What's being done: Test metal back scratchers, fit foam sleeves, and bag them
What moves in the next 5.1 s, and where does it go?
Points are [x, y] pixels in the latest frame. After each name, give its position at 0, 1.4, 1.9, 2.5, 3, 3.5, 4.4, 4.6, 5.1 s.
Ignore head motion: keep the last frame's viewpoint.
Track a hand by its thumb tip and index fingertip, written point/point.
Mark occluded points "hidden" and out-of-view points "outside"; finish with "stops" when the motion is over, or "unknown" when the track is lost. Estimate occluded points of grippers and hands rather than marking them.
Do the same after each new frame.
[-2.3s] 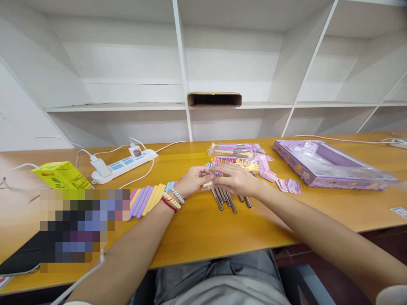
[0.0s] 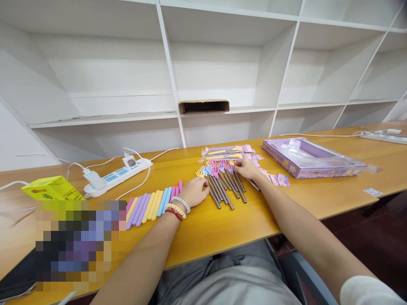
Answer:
pink-claw telescopic metal back scratcher: [223, 189] [223, 189] [223, 189] [223, 189] [226, 192] [229, 194] [231, 194] [231, 193] [232, 163]
pink foam sleeve: [181, 186] [181, 186] [181, 186] [181, 186] [181, 186] [181, 186] [182, 196] [184, 196] [206, 182]
left hand: [209, 188]/[208, 188] [209, 191]/[211, 184] [209, 191]/[210, 183] [206, 190]/[209, 184] [207, 189]/[210, 186] [208, 189]/[210, 186] [186, 182]/[181, 186] [188, 180]/[184, 188] [214, 181]/[211, 180]
right hand: [235, 167]/[235, 170] [225, 178]/[229, 180] [221, 180]/[229, 182] [224, 179]/[228, 181] [217, 185]/[224, 183] [220, 180]/[224, 181] [220, 181]/[224, 180] [221, 178]/[226, 180] [237, 155]/[238, 159]

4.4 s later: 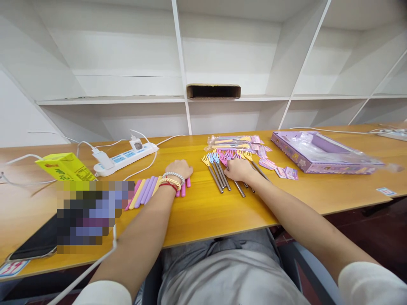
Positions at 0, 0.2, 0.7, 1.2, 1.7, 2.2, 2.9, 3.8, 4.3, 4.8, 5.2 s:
pink-claw telescopic metal back scratcher: [236, 182] [236, 181] [240, 151] [237, 153] [237, 152] [237, 154] [239, 152] [234, 152] [231, 155] stops
pink foam sleeve: [188, 180] [191, 180] [215, 168] [213, 168] [211, 165] [211, 166] [210, 166] [206, 166] stops
left hand: [192, 167]/[186, 172] [194, 166]/[189, 173] [220, 169]/[217, 167] [219, 168]/[216, 169] [218, 164]/[217, 163] [217, 166]/[215, 164] [220, 164]/[218, 171] [214, 164]/[211, 172] [212, 167]/[208, 170] [211, 166]/[208, 173] [211, 166]/[208, 169]
right hand: [226, 169]/[230, 168] [227, 167]/[232, 169] [245, 144]/[246, 148] [244, 145]/[242, 147] [246, 144]/[244, 146] [241, 145]/[243, 151] [249, 141]/[247, 145] [251, 141]/[251, 138] [245, 144]/[247, 150] [251, 140]/[247, 141] [246, 144]/[248, 147]

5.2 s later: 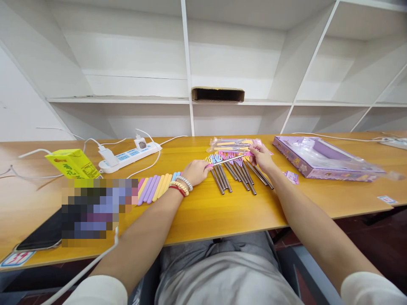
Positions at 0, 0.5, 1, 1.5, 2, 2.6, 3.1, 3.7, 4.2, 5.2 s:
left hand: [213, 168]/[210, 170] [209, 164]/[208, 165] [209, 163]/[207, 163] [210, 161]/[205, 166] [209, 164]/[206, 166] [209, 163]/[206, 165] [211, 162]/[208, 163] [210, 161]/[207, 164] [209, 161]/[207, 162] [212, 164]/[208, 166]
right hand: [249, 148]/[251, 150] [256, 147]/[249, 147] [255, 143]/[253, 159] [252, 148]/[250, 143] [248, 152]/[254, 158] [253, 147]/[249, 150] [254, 142]/[253, 157] [252, 150]/[248, 145] [252, 149]/[250, 156] [252, 144]/[252, 157]

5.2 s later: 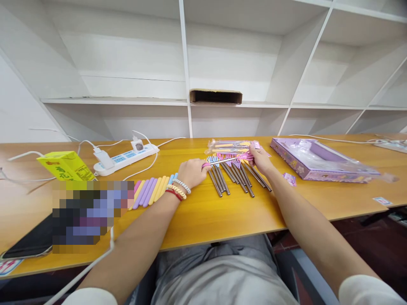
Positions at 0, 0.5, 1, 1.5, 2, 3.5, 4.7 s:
pink foam sleeve: [205, 165] [204, 168] [206, 166] [202, 167] [198, 164] [210, 170] [212, 171]
left hand: [209, 167]/[206, 169] [209, 168]/[206, 171] [212, 167]/[207, 170] [209, 167]/[204, 170] [206, 165]/[200, 167] [217, 170]/[214, 172] [221, 171]/[218, 172]
right hand: [249, 146]/[250, 159] [250, 154]/[248, 158] [249, 146]/[248, 157] [243, 153]/[246, 165] [242, 156]/[250, 165] [236, 163]/[236, 165] [234, 162]/[233, 165]

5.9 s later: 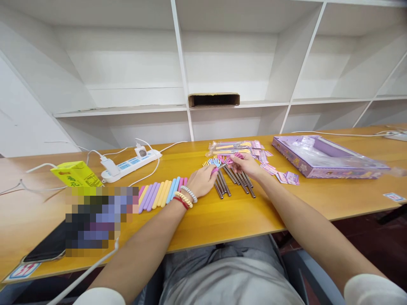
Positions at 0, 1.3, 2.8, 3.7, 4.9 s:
pink-claw telescopic metal back scratcher: [228, 161] [227, 148] [221, 155] [222, 161] [228, 153]
pink foam sleeve: [213, 171] [149, 152] [161, 162] [190, 166] [153, 157]
left hand: [219, 172]/[219, 168] [164, 155]/[166, 153] [174, 159]/[169, 162] [206, 165]/[205, 165] [168, 157]/[169, 155]
right hand: [230, 157]/[229, 164] [298, 139]/[291, 146] [272, 142]/[270, 148] [231, 160]/[232, 162] [298, 145]/[294, 147]

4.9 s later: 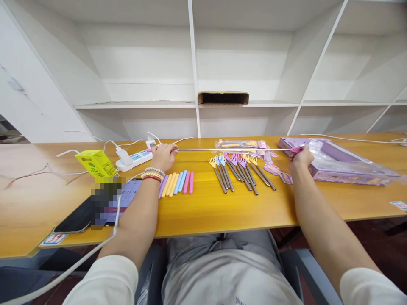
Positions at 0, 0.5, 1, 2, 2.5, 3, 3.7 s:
pink foam sleeve: [163, 150] [162, 151] [166, 151] [181, 151] [157, 149] [159, 149] [164, 152]
left hand: [176, 151]/[177, 149] [174, 150]/[175, 151] [180, 151]/[180, 152] [196, 151]/[196, 152] [170, 149]/[172, 148] [174, 150]/[175, 150] [176, 152]/[177, 151]
right hand: [304, 147]/[300, 149] [305, 144]/[298, 148] [273, 142]/[269, 149] [259, 143]/[257, 148] unknown

